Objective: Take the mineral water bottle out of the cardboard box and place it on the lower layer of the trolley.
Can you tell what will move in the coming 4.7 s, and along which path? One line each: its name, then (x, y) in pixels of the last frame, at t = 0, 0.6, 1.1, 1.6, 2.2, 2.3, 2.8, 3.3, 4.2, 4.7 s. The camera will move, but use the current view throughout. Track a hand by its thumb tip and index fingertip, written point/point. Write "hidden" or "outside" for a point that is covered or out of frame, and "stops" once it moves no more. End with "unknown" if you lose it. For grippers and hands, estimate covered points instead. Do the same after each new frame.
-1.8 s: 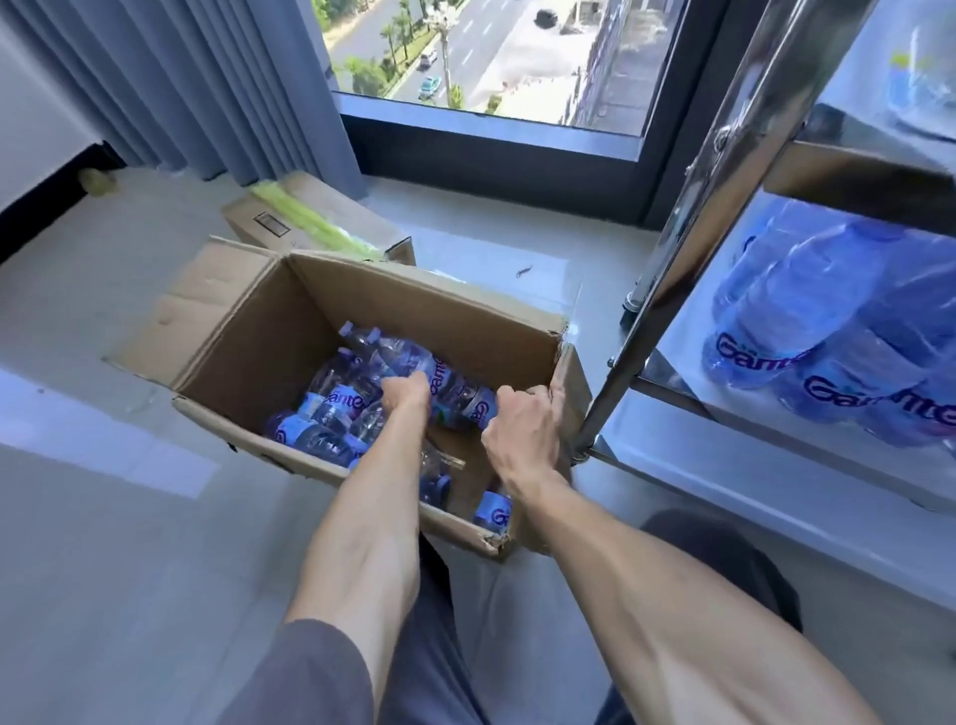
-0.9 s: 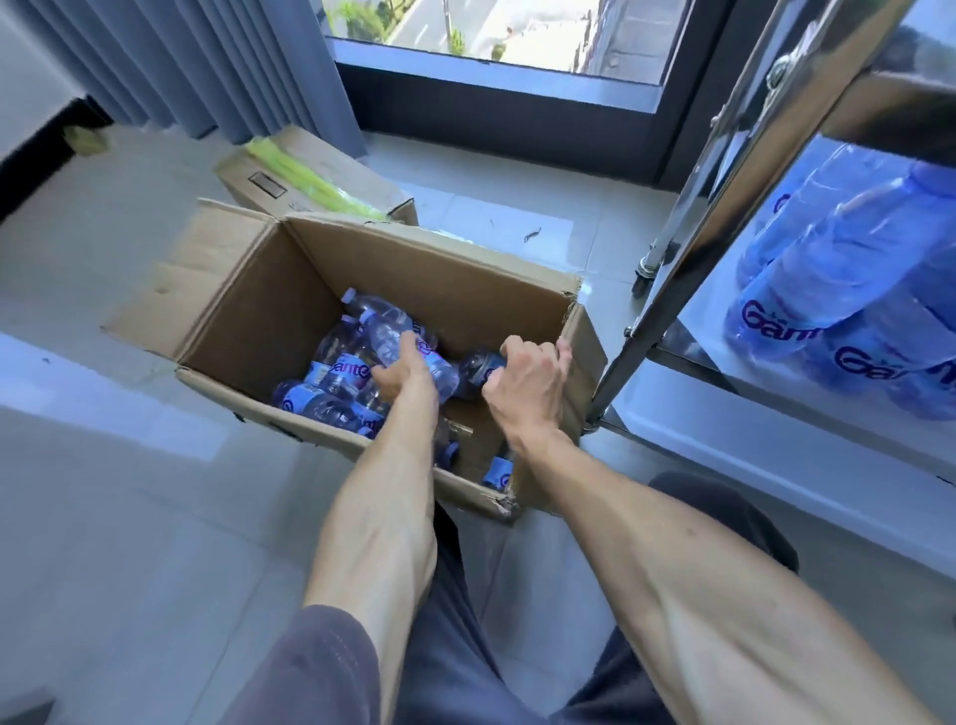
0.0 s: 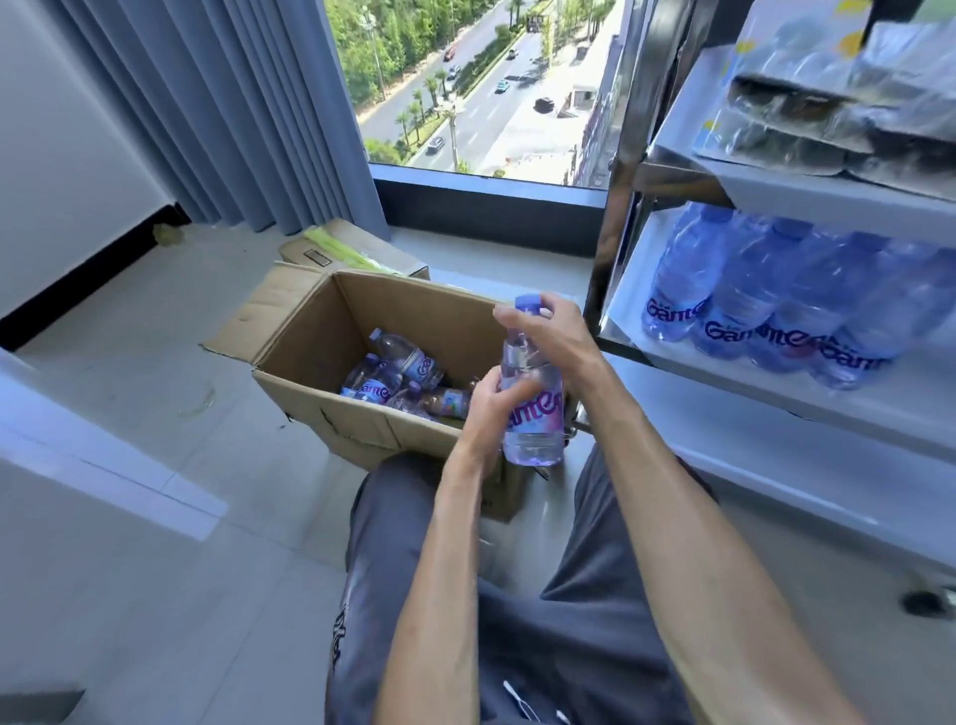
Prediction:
Ganten water bottle: (532, 389) (692, 442) (769, 435) (955, 393) outside outside stops
Ganten water bottle: hidden hidden hidden hidden hidden hidden hidden hidden (429, 415) (431, 389)
left hand: (543, 384)/(540, 378) (687, 455)/(646, 443) (722, 448)/(711, 458) (880, 435)/(822, 409) (720, 308)/(669, 291) (716, 312)/(672, 293) (679, 326)/(652, 303) (478, 362)/(477, 352) (418, 395)/(397, 390) (434, 363)/(418, 366)
right hand: (499, 306)/(511, 317) (715, 360)/(710, 369) (776, 360)/(774, 359) (885, 393)/(920, 412) (917, 376)/outside (903, 392)/outside (843, 431)/(893, 405) (549, 351)/(535, 341) (469, 426)/(486, 419) (469, 381)/(470, 381)

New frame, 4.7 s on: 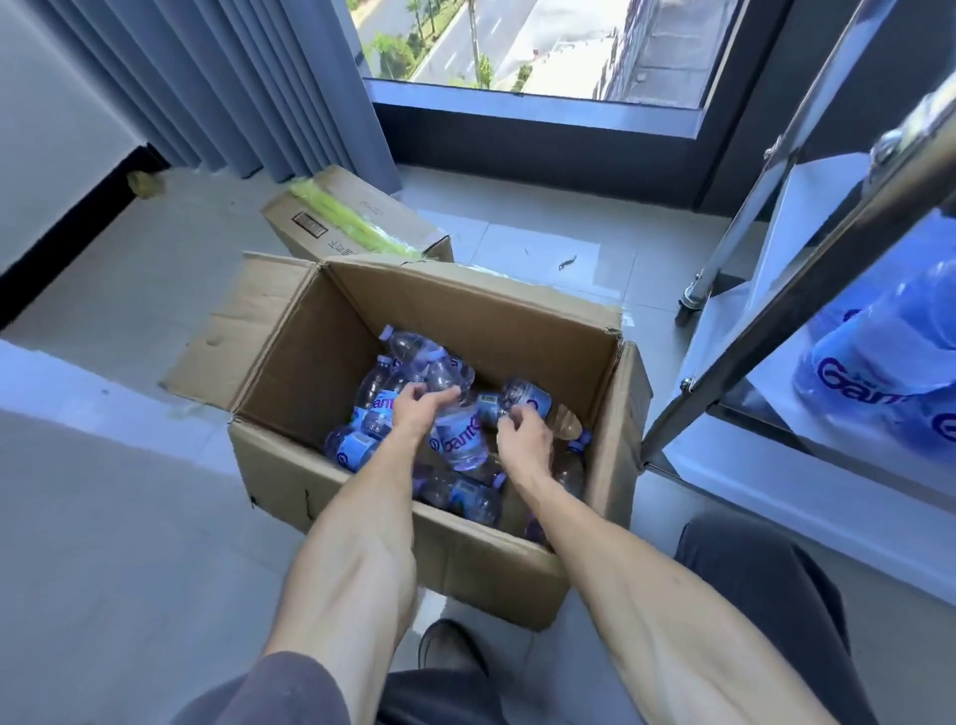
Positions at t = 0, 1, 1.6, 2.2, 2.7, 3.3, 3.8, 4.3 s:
Ganten water bottle: (456, 426) (897, 669) outside outside outside outside outside outside
left hand: (459, 391)/(438, 393) (749, 469)/(757, 487) outside outside outside outside/(874, 368) outside/(883, 363) outside/(886, 367)
right hand: (507, 421)/(508, 415) (846, 657)/(800, 561) outside outside outside outside outside outside

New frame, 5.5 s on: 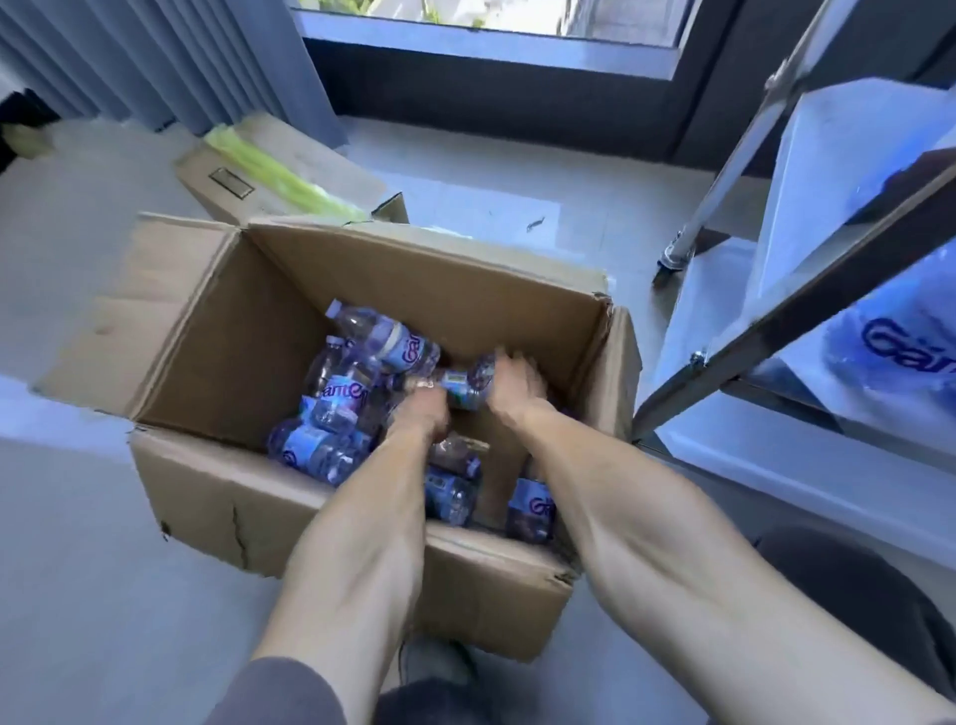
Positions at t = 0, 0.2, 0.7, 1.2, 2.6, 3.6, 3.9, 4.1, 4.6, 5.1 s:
Ganten water bottle: hidden hidden (523, 415) (487, 360) outside outside outside outside outside outside
Ganten water bottle: (444, 447) (417, 424) (427, 435) (419, 403) outside outside outside outside outside outside
left hand: (435, 417)/(436, 408) (449, 436)/(445, 419) (447, 446)/(434, 410) (401, 357)/(420, 373) outside outside outside outside outside outside
right hand: (493, 379)/(499, 356) (485, 387)/(470, 344) (486, 411)/(495, 375) (455, 350)/(518, 342) outside outside outside outside outside outside

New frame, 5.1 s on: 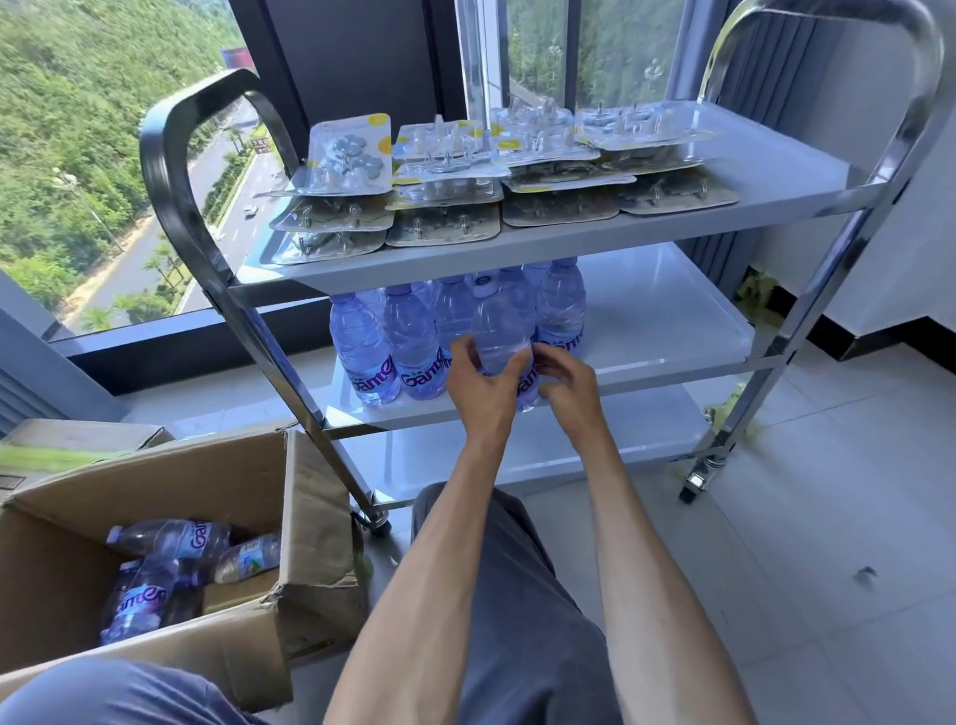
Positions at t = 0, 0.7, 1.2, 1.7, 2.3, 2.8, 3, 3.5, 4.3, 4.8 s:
Ganten water bottle: (502, 338) (634, 307) (614, 303) (611, 311) hidden hidden hidden hidden hidden hidden
Ganten water bottle: (278, 588) (278, 588) (278, 588) (278, 588) (278, 588) (315, 578) (293, 587) (289, 593) (306, 592) (310, 590)
Ganten water bottle: hidden hidden hidden hidden hidden hidden hidden (164, 597) (194, 580) (197, 593)
left hand: (527, 349)/(491, 337) (504, 381)/(493, 370) (502, 382)/(490, 379) (338, 425)/(337, 411) (137, 574)/(119, 590) (140, 605)/(111, 628) (120, 613)/(112, 620) (151, 637)/(140, 644) (209, 581)/(189, 599) (232, 583)/(200, 613)
right hand: (538, 387)/(526, 350) (598, 338)/(638, 320) (588, 338)/(621, 309) (446, 418)/(439, 409) (224, 535)/(245, 525) (316, 547)/(331, 556) (289, 574)/(317, 574) (274, 597)/(297, 591) (276, 605)/(317, 571) (293, 593)/(318, 567)

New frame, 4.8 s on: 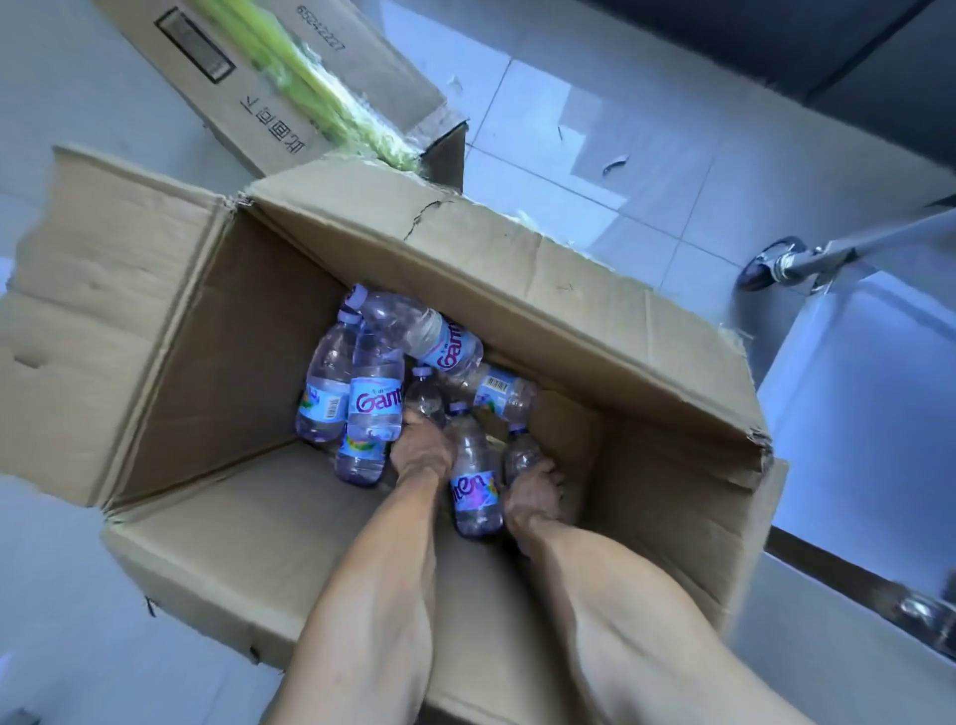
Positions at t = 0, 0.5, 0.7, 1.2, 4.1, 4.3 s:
Ganten water bottle: (524, 471) (525, 473) (527, 474) (535, 504) hidden hidden
Ganten water bottle: (423, 419) (426, 418) (425, 416) (465, 462) hidden hidden
left hand: (459, 426)/(411, 425) (453, 430)/(399, 419) (452, 427)/(397, 415) (498, 464)/(447, 438) unknown
right hand: (517, 482)/(552, 468) (530, 479)/(554, 467) (531, 483)/(548, 474) (508, 501)/(551, 470) unknown

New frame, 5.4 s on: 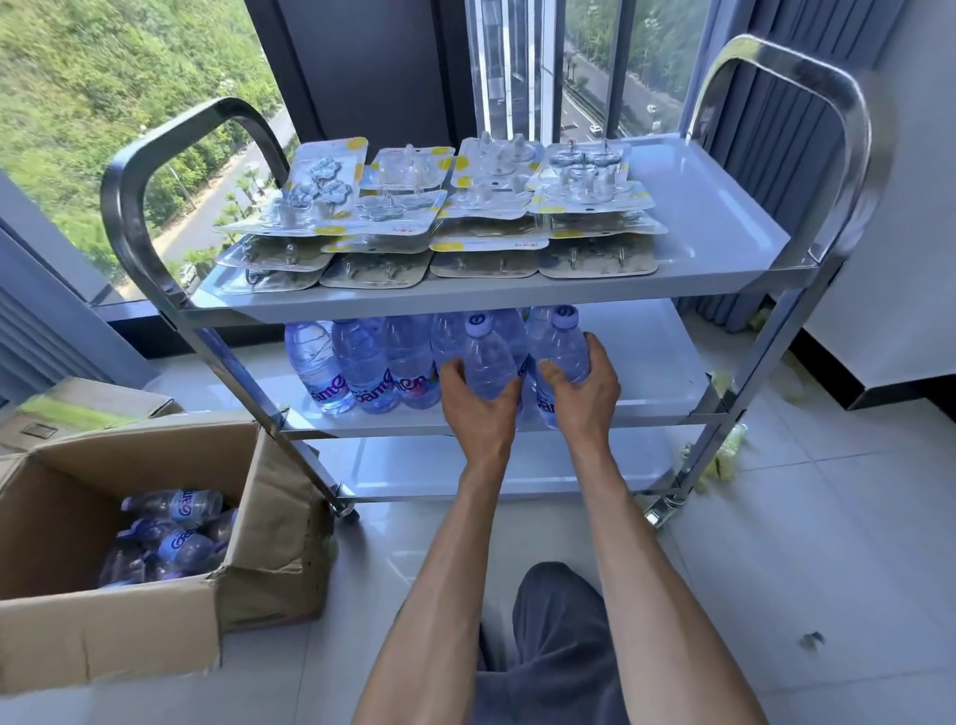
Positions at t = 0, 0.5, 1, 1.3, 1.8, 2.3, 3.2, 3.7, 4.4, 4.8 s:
Ganten water bottle: (559, 363) (549, 357) (551, 350) (549, 347) (552, 351) hidden hidden hidden hidden hidden
Ganten water bottle: (487, 366) (495, 370) (495, 368) (495, 367) (511, 383) (552, 360) (556, 349) stops
left hand: (518, 375)/(478, 362) (527, 384)/(479, 367) (526, 385)/(472, 363) (526, 386)/(474, 364) (507, 383)/(488, 376) (503, 416)/(497, 403) (510, 431)/(496, 406) (493, 408)/(487, 402) (494, 382)/(438, 366) (480, 383)/(445, 369)
right hand: (547, 363)/(573, 344) (534, 357)/(554, 328) (541, 390)/(563, 368) (542, 388)/(561, 370) (494, 427)/(521, 395) (522, 401)/(562, 391) (535, 381)/(569, 366) (572, 366)/(568, 366) (589, 336)/(554, 343) (532, 386)/(574, 364)

